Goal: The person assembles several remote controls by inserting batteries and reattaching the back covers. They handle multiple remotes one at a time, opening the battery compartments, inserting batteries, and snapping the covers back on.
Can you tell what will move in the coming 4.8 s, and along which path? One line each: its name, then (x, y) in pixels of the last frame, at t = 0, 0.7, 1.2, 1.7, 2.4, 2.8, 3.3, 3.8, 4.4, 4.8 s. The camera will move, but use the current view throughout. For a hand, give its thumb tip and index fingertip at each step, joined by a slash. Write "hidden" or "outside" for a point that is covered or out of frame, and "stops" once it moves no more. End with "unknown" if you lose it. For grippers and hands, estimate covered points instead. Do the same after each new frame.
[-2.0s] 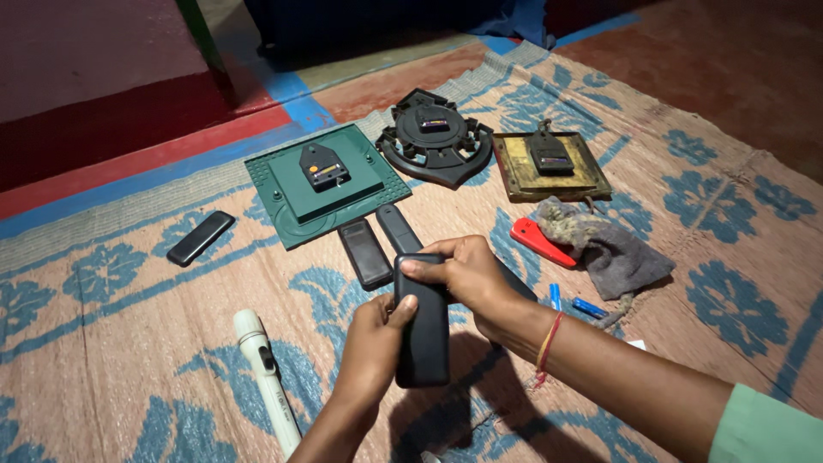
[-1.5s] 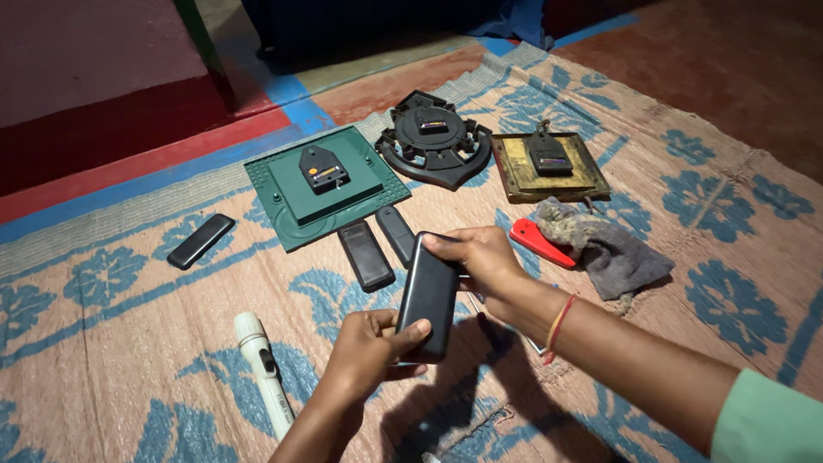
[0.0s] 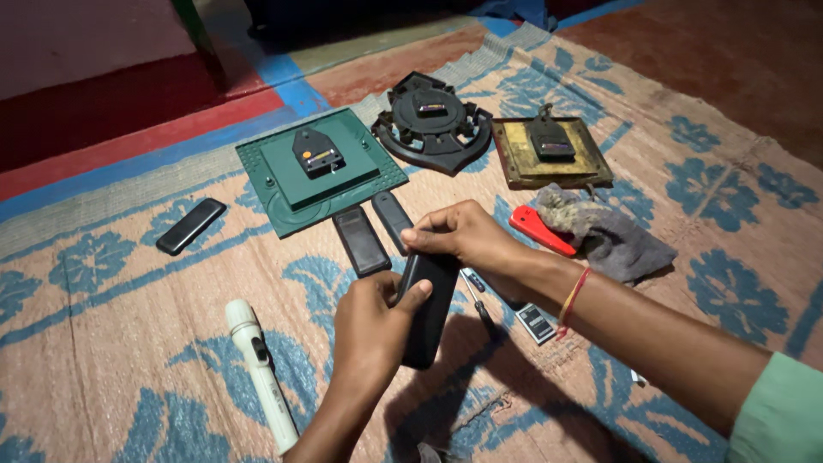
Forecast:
black keypad phone: (426, 306) (409, 306) (363, 281) (407, 199) (420, 157) (422, 158) (434, 177) stops
black phone back cover: (504, 265) (504, 265) (504, 265) (504, 265) (504, 265) (504, 265) (494, 256) (504, 239) (497, 264) (496, 262)
left hand: (427, 286)/(411, 301) (412, 280)/(404, 290) (364, 265)/(362, 286) (384, 225)/(395, 221) (374, 224)/(375, 213) (381, 229)/(384, 223) (409, 250)/(413, 246) (405, 252)/(412, 250) (394, 257)/(403, 257) (403, 275)/(409, 274)
right hand: (405, 236)/(408, 254) (402, 234)/(395, 250) (374, 303)/(386, 246) (409, 224)/(419, 222) (428, 207)/(447, 194) (431, 202)/(460, 185) (482, 264)/(499, 232) (495, 237)/(509, 229) (477, 263)/(493, 241) (473, 262)/(497, 241)

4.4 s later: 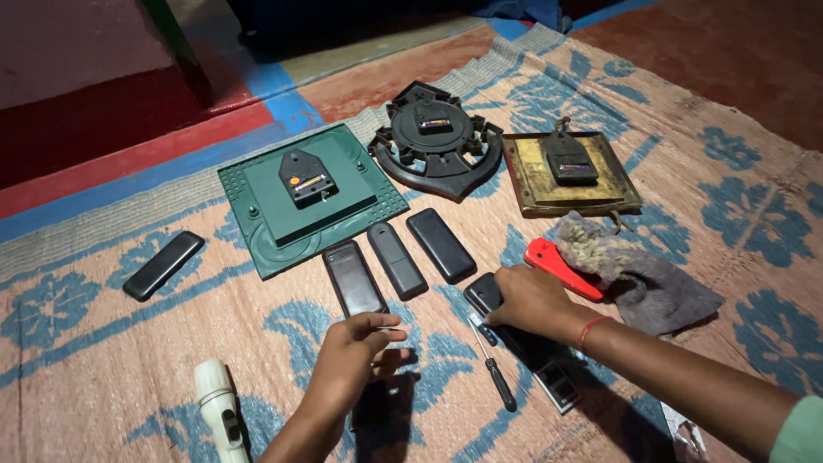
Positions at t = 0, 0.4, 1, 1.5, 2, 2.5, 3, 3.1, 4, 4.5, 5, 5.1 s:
black keypad phone body: (511, 328) (509, 329) (429, 347) (385, 348) (369, 379) (359, 411) (369, 386) (366, 387) (291, 401) (296, 405) (323, 400) (338, 395)
black phone back cover: (511, 323) (510, 323) (432, 345) (414, 347) (435, 361) (448, 383) (437, 390) (434, 391) (390, 417) (390, 417) hidden hidden
phone battery with torn white label: hidden hidden hidden (386, 345) (369, 380) (358, 416) (364, 394) (356, 406) outside outside stops
plain black phone battery: (367, 412) (367, 412) (367, 412) (367, 412) (367, 412) (367, 412) (367, 412) (367, 412) (367, 412) (372, 405) (352, 393) (348, 394)
left hand: (389, 332)/(400, 326) (400, 350)/(408, 344) (377, 307)/(422, 311) (337, 309)/(378, 299) (330, 329)/(373, 326) (344, 368)/(374, 372) (333, 355)/(365, 347) (329, 355)/(363, 347) (253, 380)/(303, 367) (257, 384)/(308, 372) (286, 371)/(340, 366) (296, 361)/(349, 355)
right hand: (488, 323)/(506, 295) (483, 325)/(510, 298) (401, 337)/(443, 309) (387, 302)/(398, 307) (411, 307)/(416, 322) (440, 393)/(455, 349) (366, 417)/(362, 348) (365, 428)/(362, 353) (419, 429)/(424, 407) (374, 440)/(352, 372) (361, 444)/(324, 337) (358, 444)/(317, 334)

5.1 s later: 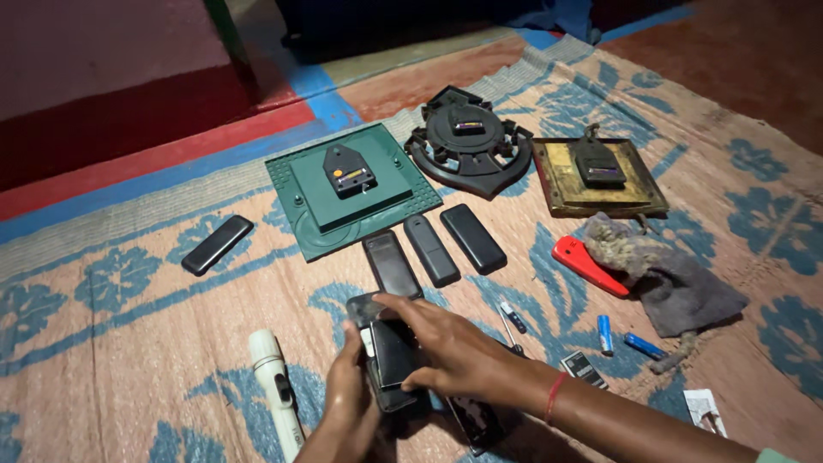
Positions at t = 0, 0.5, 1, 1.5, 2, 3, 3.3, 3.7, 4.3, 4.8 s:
black keypad phone body: (385, 354) (394, 339) (398, 326) (408, 340) (407, 351) (418, 324) (426, 312) (435, 308) (419, 293) (441, 274)
black phone back cover: hidden hidden hidden hidden (481, 338) (418, 308) (426, 299) (437, 296) (420, 285) (440, 267)
plain black phone battery: (393, 352) (401, 344) (401, 326) (409, 339) (409, 351) hidden hidden hidden hidden hidden
left hand: (347, 323)/(391, 323) (399, 318)/(401, 306) (408, 311)/(415, 299) (414, 331)/(418, 323) (414, 334)/(413, 328) (413, 309)/(425, 300) (412, 297)/(428, 294) (420, 292)/(437, 283) (418, 289)/(425, 288) (451, 275)/(449, 269)
right hand: (407, 390)/(375, 293) (415, 378)/(387, 294) (416, 357)/(424, 279) (425, 371)/(419, 329) (494, 371)/(489, 319) (423, 344)/(444, 314) (424, 335)/(451, 308) (434, 328)/(466, 306) (428, 334)/(457, 305) (448, 310)/(474, 282)

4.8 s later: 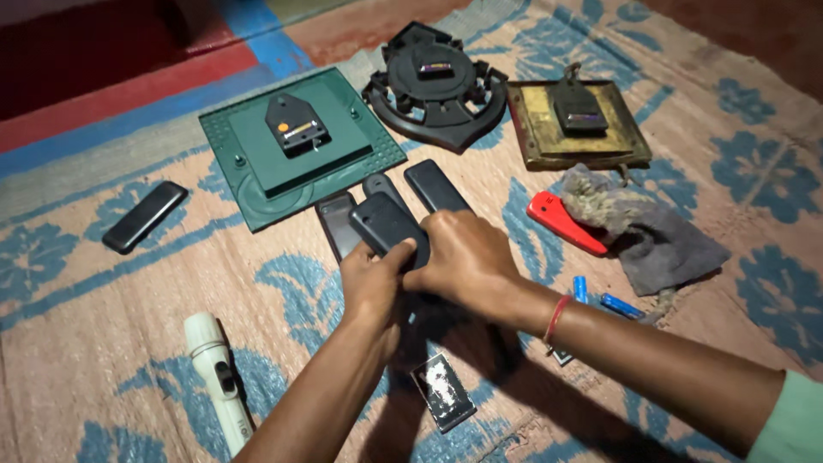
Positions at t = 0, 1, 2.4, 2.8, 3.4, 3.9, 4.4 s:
black keypad phone body: (397, 243) (460, 152) (480, 150) (491, 163) stops
black phone back cover: (393, 235) (459, 145) (479, 145) (492, 159) stops
phone battery with torn white label: (442, 391) (442, 391) (442, 391) (442, 391) (453, 395) (462, 402) (474, 410)
red plastic remote: (564, 224) (564, 224) (564, 224) (571, 211) (609, 293) (643, 285) (643, 285)
black-handled screwdriver: (495, 318) (495, 318) (495, 318) (495, 318) (495, 318) (537, 390) (535, 395)
small black and white stick: (482, 276) (482, 276) (482, 276) (482, 276) (484, 276) (511, 319) (545, 373)
blue AA battery: (580, 291) (580, 291) (580, 291) (580, 291) (605, 349) (604, 356) (604, 364)
blue AA battery: (621, 306) (621, 306) (621, 306) (621, 306) (631, 315) (633, 321) (635, 327)
left hand: (410, 243)/(408, 236) (380, 216)/(371, 201) (404, 240)/(378, 211) (442, 245)/(424, 214) (455, 313)/(439, 274) (528, 397)/(513, 333) (435, 242)/(397, 182)
right hand: (406, 283)/(436, 250) (462, 199)/(492, 176) (473, 200)/(504, 173) (514, 209)/(533, 185) (498, 282)/(476, 251) (539, 347)/(522, 350) (508, 214)/(470, 174)

